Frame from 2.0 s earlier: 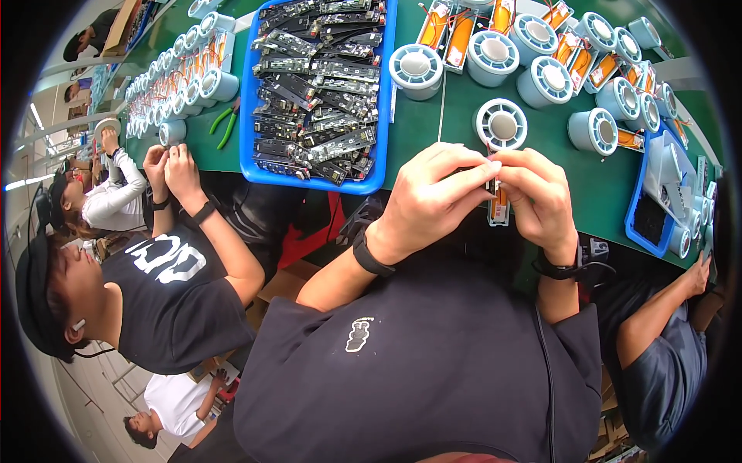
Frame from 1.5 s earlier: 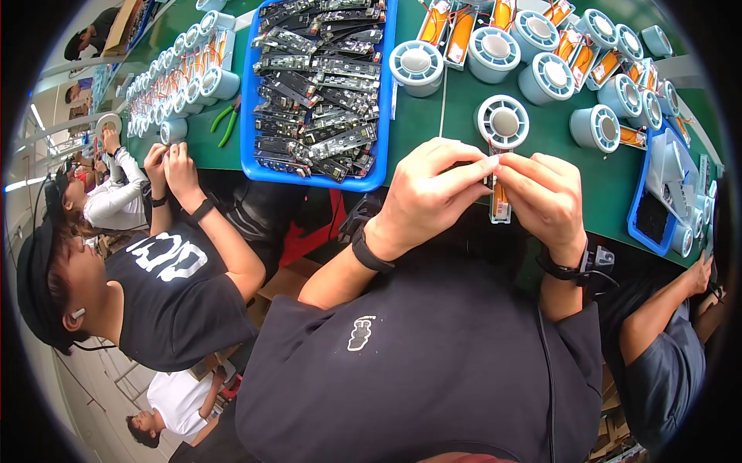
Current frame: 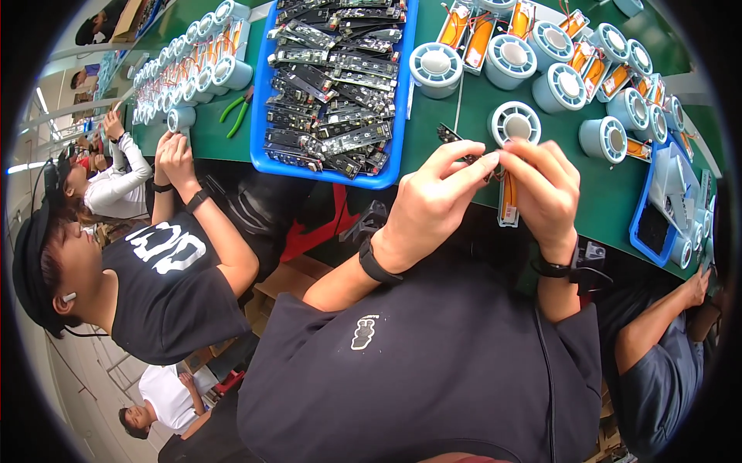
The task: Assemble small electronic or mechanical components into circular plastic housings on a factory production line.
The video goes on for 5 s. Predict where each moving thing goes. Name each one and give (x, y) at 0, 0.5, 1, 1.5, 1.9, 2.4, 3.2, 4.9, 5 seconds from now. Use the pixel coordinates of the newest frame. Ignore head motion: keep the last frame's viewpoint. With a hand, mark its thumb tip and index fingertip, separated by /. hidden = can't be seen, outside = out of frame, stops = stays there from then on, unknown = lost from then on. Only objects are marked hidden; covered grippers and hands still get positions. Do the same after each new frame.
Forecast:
light blue handheld fan housing: (514, 132) (514, 132) (514, 132) (514, 132) (514, 132) (514, 132) (526, 146) (522, 139) (521, 137)
black circuit board strip: (461, 147) (481, 130) (493, 133) (480, 130) (476, 130) (499, 176) (544, 173) (544, 186) (546, 184)
left hand: (481, 188)/(492, 158) (491, 180)/(506, 157) (492, 183)/(507, 167) (488, 175)/(503, 161) (490, 172)/(503, 157) (502, 181)/(509, 150) (537, 166)/(539, 156) (507, 163)/(506, 156) (507, 165)/(505, 158)
right hand: (508, 159)/(507, 148) (511, 173)/(509, 164) (505, 173)/(508, 159) (507, 171)/(500, 143) (509, 183)/(500, 145) (515, 197)/(509, 178) (554, 169)/(557, 160) (533, 182)/(542, 161) (533, 181)/(542, 159)

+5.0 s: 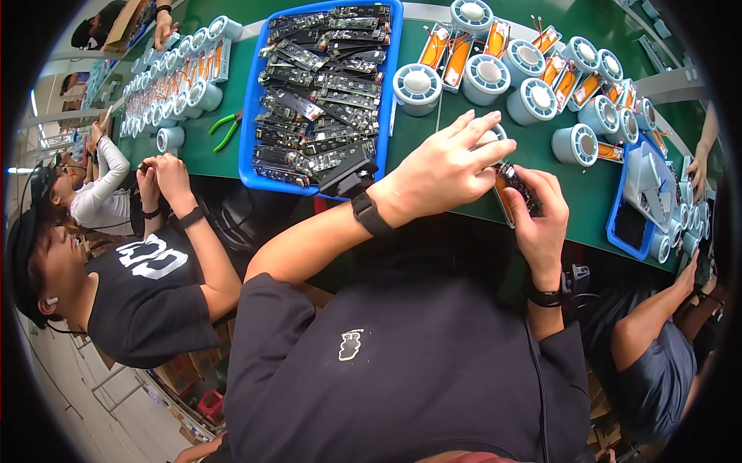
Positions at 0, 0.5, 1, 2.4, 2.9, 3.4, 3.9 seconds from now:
light blue handheld fan housing: (496, 148) (493, 149) (493, 148) outside outside hidden hidden
black circuit board strip: (521, 189) (518, 190) (508, 193) outside outside hidden hidden
light blue handheld fan housing: hidden hidden hidden outside (489, 150) stops
black circuit board strip: hidden hidden hidden hidden (309, 51) (432, 163) (458, 188)
left hand: (484, 176)/(483, 170) (486, 176)/(485, 172) (487, 178)/(484, 171) (316, 92)/(303, 65) (316, 60)/(312, 46) (416, 192)/(432, 162) (462, 199)/(473, 162)
right hand: (510, 190)/(518, 169) (507, 190)/(514, 166) (513, 198)/(512, 176) outside (485, 163)/(512, 119) (502, 198)/(503, 177) (482, 181)/(480, 170)

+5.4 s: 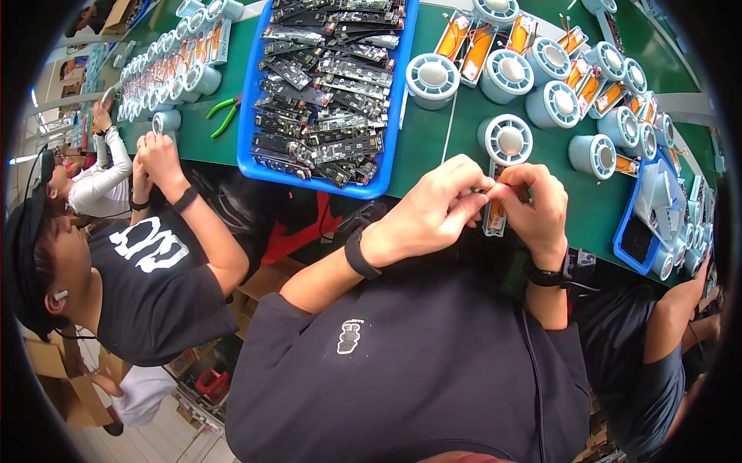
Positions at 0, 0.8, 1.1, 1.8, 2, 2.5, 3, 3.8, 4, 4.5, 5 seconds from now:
black circuit board strip: (475, 192) (458, 179) (481, 176) (490, 180) (491, 184) (499, 188) (460, 163) (450, 167) (451, 167) (486, 189) (477, 169)
left hand: (477, 196)/(486, 186) (469, 188)/(473, 158) (478, 186)/(491, 157) (483, 191)/(502, 160) (483, 193)/(502, 163) (491, 193)/(507, 167) (475, 163)/(477, 132) (466, 166)/(463, 134) (467, 172)/(465, 139) (473, 201)/(492, 175) (487, 208)/(500, 186)
right hand: (492, 186)/(504, 174) (528, 180)/(530, 173) (507, 176)/(505, 164) (505, 178)/(502, 169) (508, 178)/(504, 171) (508, 188)/(505, 177) (486, 187)/(507, 165) (507, 184)/(511, 178) (521, 190)/(522, 179) (515, 190)/(514, 186) (510, 186)/(520, 185)

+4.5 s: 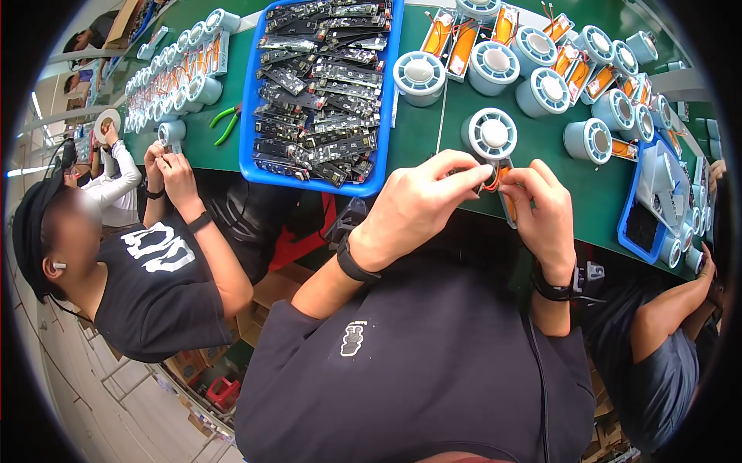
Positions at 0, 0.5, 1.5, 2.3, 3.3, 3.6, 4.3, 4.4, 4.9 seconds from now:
light blue handheld fan housing: (490, 142) (490, 142) (490, 142) (490, 142) (490, 142) (500, 161) (502, 148) (503, 148) (495, 141)
black circuit board strip: (480, 181) (476, 160) (476, 153) (470, 143) (508, 209) (532, 206) (524, 177) (523, 180) (534, 185)
left hand: (469, 194)/(485, 166) (483, 200)/(494, 177) (488, 190)/(495, 170) (480, 189)/(490, 174) (504, 191)/(508, 173) (509, 163)/(521, 158) (504, 163)/(508, 154) (501, 161)/(505, 152) (495, 168)/(498, 155)
right hand: (512, 182)/(510, 177) (506, 178)/(515, 176) (501, 183)/(508, 154) (502, 194)/(508, 147) (508, 213)/(501, 193) (521, 203)/(520, 189) (529, 178)/(524, 148) (528, 181)/(522, 148) (526, 182)/(529, 152)

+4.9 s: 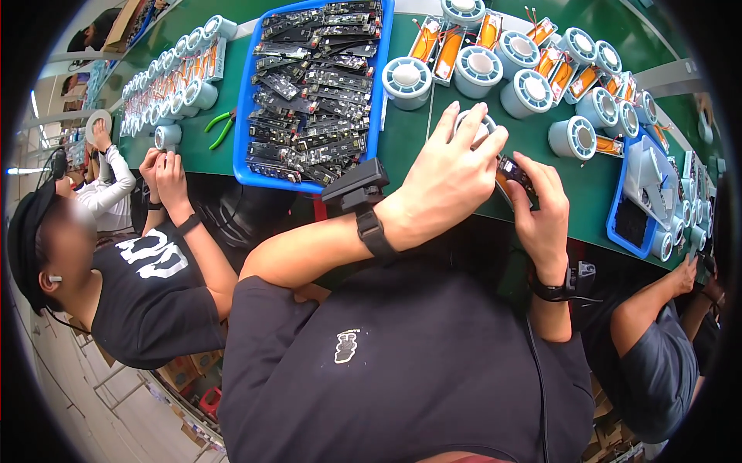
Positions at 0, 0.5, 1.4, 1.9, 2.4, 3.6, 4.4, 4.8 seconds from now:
light blue handheld fan housing: (479, 139) (490, 143) outside outside stops
black circuit board strip: (517, 178) (514, 173) outside outside stops
light blue handheld fan housing: (409, 76) (409, 76) (409, 76) (417, 74) (470, 129) stops
black circuit board strip: hidden hidden hidden hidden hidden (341, 95) (465, 164) (462, 169)
left hand: (482, 169)/(484, 157) (479, 172)/(483, 164) outside (431, 97)/(415, 29) (458, 151)/(482, 129) (330, 118)/(327, 104) (456, 181)/(470, 148) (465, 187)/(480, 155)
right hand: (513, 183)/(515, 154) (505, 179)/(508, 153) (541, 181)/(517, 179) (538, 173)/(518, 178) (547, 178)/(529, 181) (485, 193)/(487, 172) (486, 161)/(486, 151) (479, 159)/(481, 153)

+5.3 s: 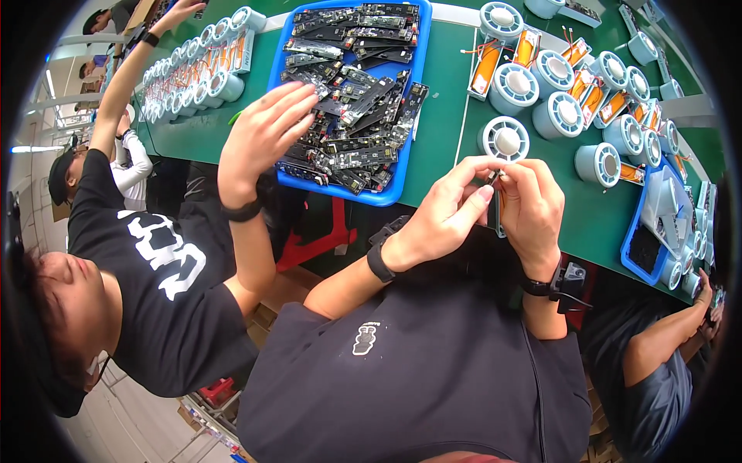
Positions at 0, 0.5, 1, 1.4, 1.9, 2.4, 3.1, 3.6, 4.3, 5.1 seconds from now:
black circuit board strip: (489, 181) (486, 182) (486, 179) (480, 185) (482, 198) (483, 184) (496, 188) (496, 192) (493, 181) (480, 188)
left hand: (489, 191)/(502, 162) (494, 194)/(501, 162) (489, 189)/(496, 173) (487, 189)/(500, 182) (497, 203)/(504, 176) (490, 199)/(491, 167) (499, 203)/(505, 175) (502, 204)/(506, 177) (495, 190)/(497, 163) (476, 192)/(484, 167)
right hand: (503, 176)/(505, 169) (503, 178)/(507, 173) (499, 180)/(506, 176) (497, 179)/(519, 177) (520, 177)/(529, 179) (511, 187)/(504, 179) (510, 183)/(511, 179) (510, 182)/(504, 177) (507, 199)/(517, 185) (518, 189)/(521, 184)

